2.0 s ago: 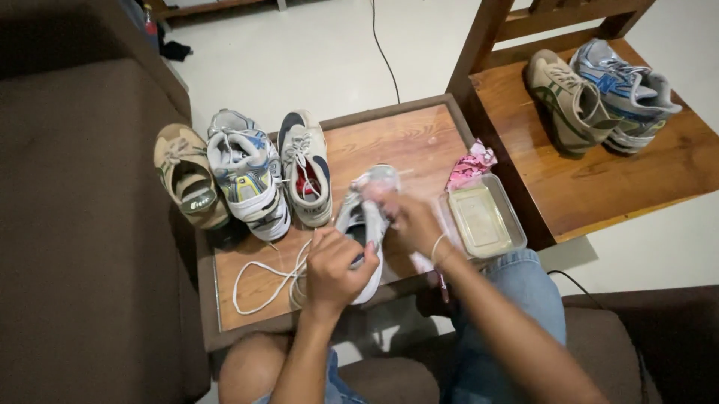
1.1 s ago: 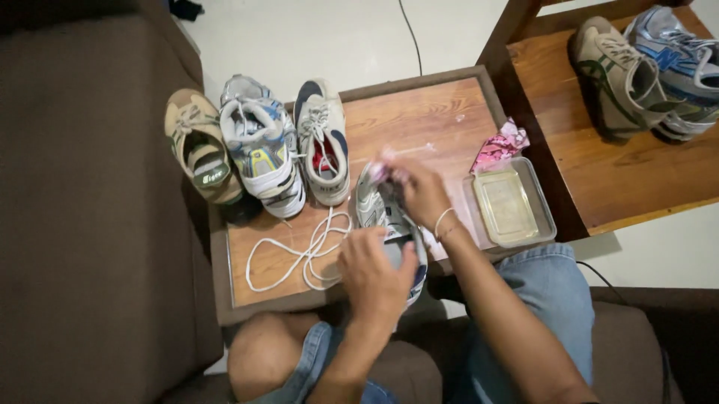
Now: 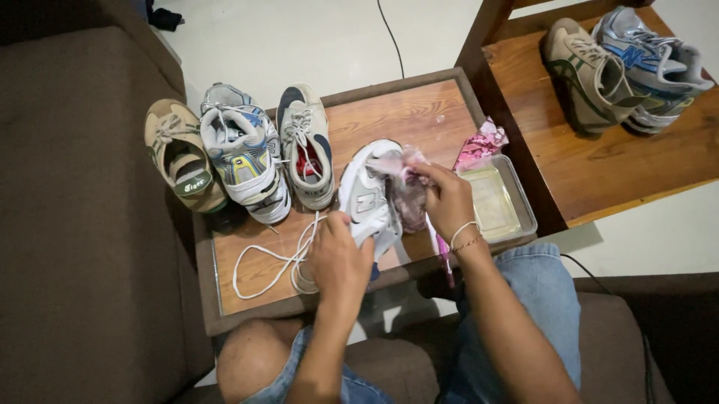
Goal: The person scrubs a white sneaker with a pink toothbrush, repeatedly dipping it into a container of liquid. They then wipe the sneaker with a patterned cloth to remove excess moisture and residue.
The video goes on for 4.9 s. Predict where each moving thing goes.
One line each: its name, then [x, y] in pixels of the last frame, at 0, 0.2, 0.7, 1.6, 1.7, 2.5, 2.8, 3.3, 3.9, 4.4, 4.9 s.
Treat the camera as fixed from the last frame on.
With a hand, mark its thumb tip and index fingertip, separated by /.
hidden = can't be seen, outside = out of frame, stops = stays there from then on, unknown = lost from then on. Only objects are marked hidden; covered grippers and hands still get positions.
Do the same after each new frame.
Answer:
white New Balance sneaker: [368, 210] [369, 207] [364, 207] [363, 219] [365, 221] [359, 211] [358, 208] [368, 231] [369, 246] [364, 247] [371, 252]
pale pink patterned cloth: [404, 180] [413, 190] [415, 149] [366, 200] [355, 201] [365, 186] [388, 183] [390, 185] [370, 218] [374, 217] [372, 205]
left hand: [369, 242]/[346, 222] [368, 244]/[344, 223] [360, 254]/[351, 226] [382, 288]/[376, 255] [382, 287]/[379, 271] [370, 264]/[369, 255] [373, 267]/[372, 257] [354, 237]/[346, 249] [343, 251]/[331, 266] [336, 262]/[322, 278] [357, 270]/[334, 288]
right hand: [428, 187]/[409, 169] [402, 252]/[391, 207] [427, 165]/[423, 134] [395, 197]/[367, 179] [375, 204]/[351, 190] [401, 205]/[382, 180] [429, 190]/[410, 170] [435, 204]/[414, 182] [405, 258]/[377, 250] [414, 239]/[389, 224] [396, 235]/[380, 213]

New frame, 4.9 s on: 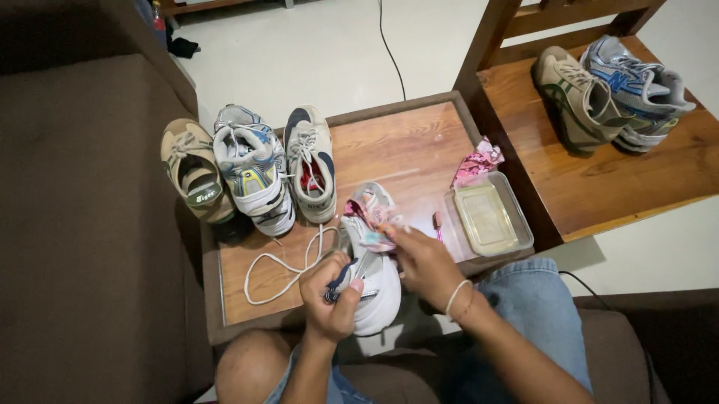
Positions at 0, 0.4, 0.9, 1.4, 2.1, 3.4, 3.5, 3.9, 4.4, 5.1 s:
pale pink patterned cloth: [373, 219] [364, 233] [374, 228] [390, 215] [392, 220] [390, 214] [377, 224] [359, 273] [377, 244] [401, 229]
left hand: [357, 277]/[335, 295] [341, 278]/[323, 295] [340, 272]/[330, 289] [343, 288]/[334, 299] [351, 290]/[331, 304] [341, 297]/[326, 310] [333, 295]/[322, 303] [330, 294]/[328, 291] [346, 286]/[331, 302] [351, 293]/[328, 310]
right hand: [396, 247]/[380, 226] [396, 269]/[369, 255] [405, 265]/[382, 236] [406, 252]/[378, 239] [416, 242]/[389, 225] [417, 239]/[396, 210] [404, 270]/[371, 257] [421, 291]/[381, 285] [402, 269]/[380, 257] [423, 243]/[391, 220]

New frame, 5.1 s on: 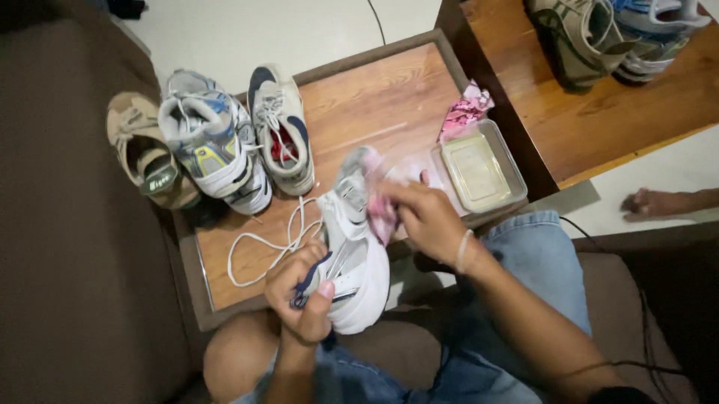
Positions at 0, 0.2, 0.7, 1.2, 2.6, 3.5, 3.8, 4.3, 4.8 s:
white New Balance sneaker: [351, 247] [346, 244] [361, 241] [355, 240] [363, 241] [339, 222] [333, 202] [326, 165] [315, 155]
pale pink patterned cloth: [383, 196] [383, 180] [385, 188] [382, 197] [368, 190] [362, 197] [382, 168] [373, 136] [368, 158]
left hand: [327, 278]/[305, 297] [319, 284]/[300, 299] [378, 307]/[350, 319] [387, 308]/[369, 321] [354, 277]/[331, 297] [294, 218]/[302, 245] [297, 211]/[306, 206] [303, 145]/[305, 143] [286, 160]/[284, 150]
right hand: [409, 209]/[371, 188] [420, 197]/[391, 166] [399, 204]/[361, 194] [397, 195]/[363, 178] [409, 212]/[374, 187] [420, 229]/[374, 208] [401, 219]/[381, 207] [369, 198]/[368, 204] [345, 200]/[341, 195]

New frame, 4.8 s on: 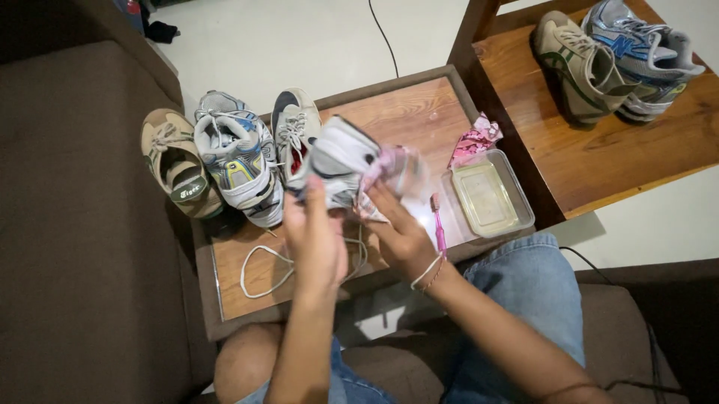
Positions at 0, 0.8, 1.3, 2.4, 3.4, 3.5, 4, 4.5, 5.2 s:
white New Balance sneaker: [339, 174] [329, 183] [345, 238] [336, 250] [331, 244] [331, 245] [350, 259] stops
pale pink patterned cloth: [388, 180] [391, 205] [418, 186] [384, 206] [387, 201] [364, 211] [365, 213] [374, 213] [371, 221]
left hand: [314, 178]/[311, 169] [292, 193]/[286, 186] [304, 221]/[304, 214] [301, 217]/[310, 243] [296, 215]/[304, 213] [296, 216]/[302, 214] [333, 231]/[324, 261] [336, 229]/[330, 263] [328, 230]/[332, 255]
right hand: [364, 217]/[360, 212] [366, 235]/[364, 230] [438, 202]/[426, 176] [405, 218]/[393, 192] [388, 219]/[384, 194] [369, 260]/[358, 227] [374, 262]/[356, 231] [386, 242]/[376, 221] [385, 246]/[368, 228]

